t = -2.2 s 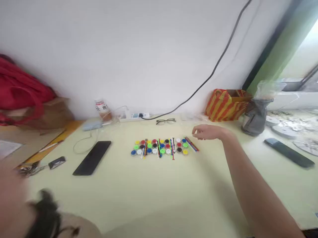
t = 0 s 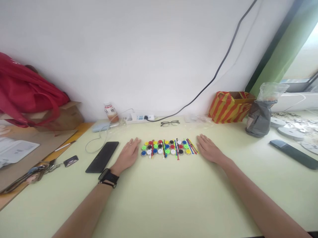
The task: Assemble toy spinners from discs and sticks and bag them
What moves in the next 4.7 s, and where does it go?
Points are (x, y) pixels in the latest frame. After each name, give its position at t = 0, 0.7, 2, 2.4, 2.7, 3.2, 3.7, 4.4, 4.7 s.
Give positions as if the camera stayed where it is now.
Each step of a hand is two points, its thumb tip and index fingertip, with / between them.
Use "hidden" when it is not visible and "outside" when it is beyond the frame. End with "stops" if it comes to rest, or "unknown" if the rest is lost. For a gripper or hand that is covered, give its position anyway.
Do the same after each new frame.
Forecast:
yellow stick: (193, 147) (193, 147) (193, 147) (193, 147) (193, 147) (199, 141) (200, 137) (200, 137) (194, 143)
right hand: (198, 143)/(198, 137) (198, 145)/(196, 138) (204, 140)/(197, 140) (197, 145)/(194, 143) (195, 147)/(194, 147) (198, 143)/(197, 145) (199, 141)/(198, 137) (202, 138)/(200, 140) (194, 144)/(194, 146)

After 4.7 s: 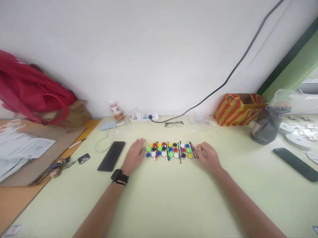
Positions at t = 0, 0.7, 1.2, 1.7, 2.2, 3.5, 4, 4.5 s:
yellow disc: (190, 156) (185, 170) (178, 174) (178, 174) (177, 174) (178, 174) (178, 176) (203, 168)
yellow stick: (197, 148) (186, 167) (180, 166) (178, 171) (177, 171) (178, 174) (184, 177) (199, 167)
left hand: (145, 147)/(146, 140) (172, 174)/(173, 168) (180, 179)/(179, 165) (175, 171)/(174, 172) (172, 171)/(175, 171) (172, 165)/(174, 165) (172, 166)/(174, 166) (173, 169)/(174, 169)
right hand: (197, 148)/(196, 150) (188, 170)/(185, 171) (186, 167)/(179, 166) (184, 172)/(180, 169) (184, 171)/(181, 168) (187, 164)/(191, 174) (181, 177)/(178, 176) (201, 166)/(203, 168)

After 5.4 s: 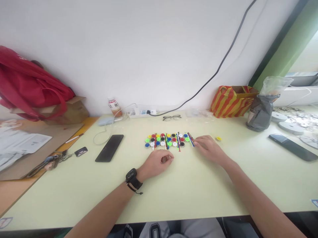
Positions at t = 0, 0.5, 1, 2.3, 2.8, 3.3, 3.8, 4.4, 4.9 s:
black disc: (182, 144) (182, 144) (182, 144) (180, 161) (174, 162) stops
black stick: (192, 139) (195, 133) (192, 143) (180, 163) (173, 160) (172, 161) (172, 162) (175, 162) (175, 162)
left hand: (171, 160)/(173, 162) (171, 160)/(172, 161) (171, 160)/(172, 162) (177, 168)/(177, 161) (177, 166)/(179, 162) (176, 167)/(177, 163) (178, 170)/(175, 168) (170, 150)/(170, 150) (170, 152)/(171, 151)
right hand: (196, 144)/(193, 145) (201, 138)/(199, 139) (195, 144)/(193, 145) (188, 163)/(185, 165) (180, 159)/(177, 160) (177, 163)/(178, 158) (179, 162)/(178, 164) (182, 154)/(193, 165) (179, 166)/(173, 163)

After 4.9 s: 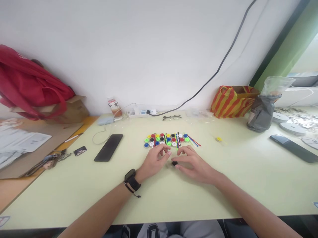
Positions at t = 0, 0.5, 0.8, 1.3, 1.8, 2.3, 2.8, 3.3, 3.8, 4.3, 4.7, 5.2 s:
black disc: (175, 163) (176, 165) (187, 149) (210, 139) stops
black stick: (175, 163) (173, 162) (185, 147) (209, 138) (212, 140) stops
red stick: (196, 141) (196, 141) (196, 141) (196, 141) (193, 139) (192, 138) (194, 138) (196, 138) (197, 135) (197, 135) (190, 139) (188, 139)
left hand: (170, 153)/(171, 151) (171, 154)/(172, 153) (170, 153)/(172, 152) (170, 154)/(172, 152) (171, 156)/(173, 154) (172, 157)/(174, 157) (172, 158)/(173, 160) (172, 158)/(173, 160) (173, 158)/(173, 161) (173, 159)/(174, 161) (177, 165)/(180, 161) (183, 176)/(187, 158)
right hand: (178, 166)/(172, 163) (178, 165)/(177, 169) (189, 150)/(186, 151) (212, 140)/(209, 141) (196, 147)/(193, 147) (194, 146)/(189, 142) (196, 143)/(193, 141) (200, 141)/(198, 143) (199, 137)/(200, 140) (197, 137)/(196, 138) (195, 139)/(198, 139) (193, 140)/(193, 141)

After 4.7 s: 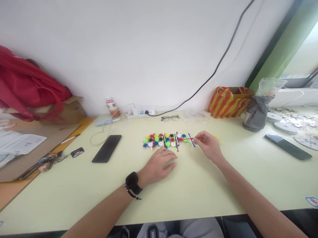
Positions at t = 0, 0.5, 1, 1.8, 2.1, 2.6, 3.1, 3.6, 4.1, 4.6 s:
red disc: (180, 139) (180, 139) (180, 139) (175, 162) stops
red stick: (189, 139) (187, 139) (187, 139) (181, 160) (181, 159) (174, 158) stops
left hand: (176, 164)/(179, 161) (182, 175)/(185, 158) (182, 175)/(185, 158) (176, 166)/(178, 163) (176, 165)/(178, 164) (175, 165)/(177, 163) (175, 165)/(177, 162) (175, 165)/(176, 165) (165, 160)/(170, 152) (164, 154)/(168, 151)
right hand: (194, 139)/(196, 139) (191, 140)/(192, 141) (192, 140)/(191, 142) (191, 158)/(185, 161) (189, 157)/(186, 161) (178, 157)/(177, 161) (175, 159)/(178, 157) (177, 159)/(178, 161) (181, 158)/(181, 148) (186, 152)/(190, 160)

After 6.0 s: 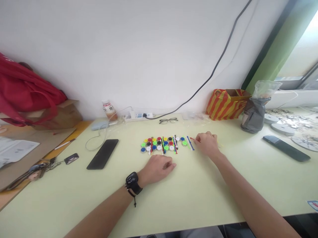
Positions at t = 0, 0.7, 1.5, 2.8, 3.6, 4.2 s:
green disc: (184, 143) (184, 143) (183, 149) (168, 155) (171, 158) (166, 153)
green stick: hidden hidden (185, 146) (169, 152) (177, 156) (170, 151)
left hand: (174, 164)/(164, 169) (173, 165)/(165, 170) (174, 164)/(169, 169) (172, 161)/(171, 154) (174, 162)/(174, 157) (170, 157)/(167, 151)
right hand: (196, 140)/(198, 144) (189, 143)/(188, 145) (184, 151)/(184, 150) (176, 154)/(170, 150) (176, 158)/(172, 156) (172, 156)/(168, 149)

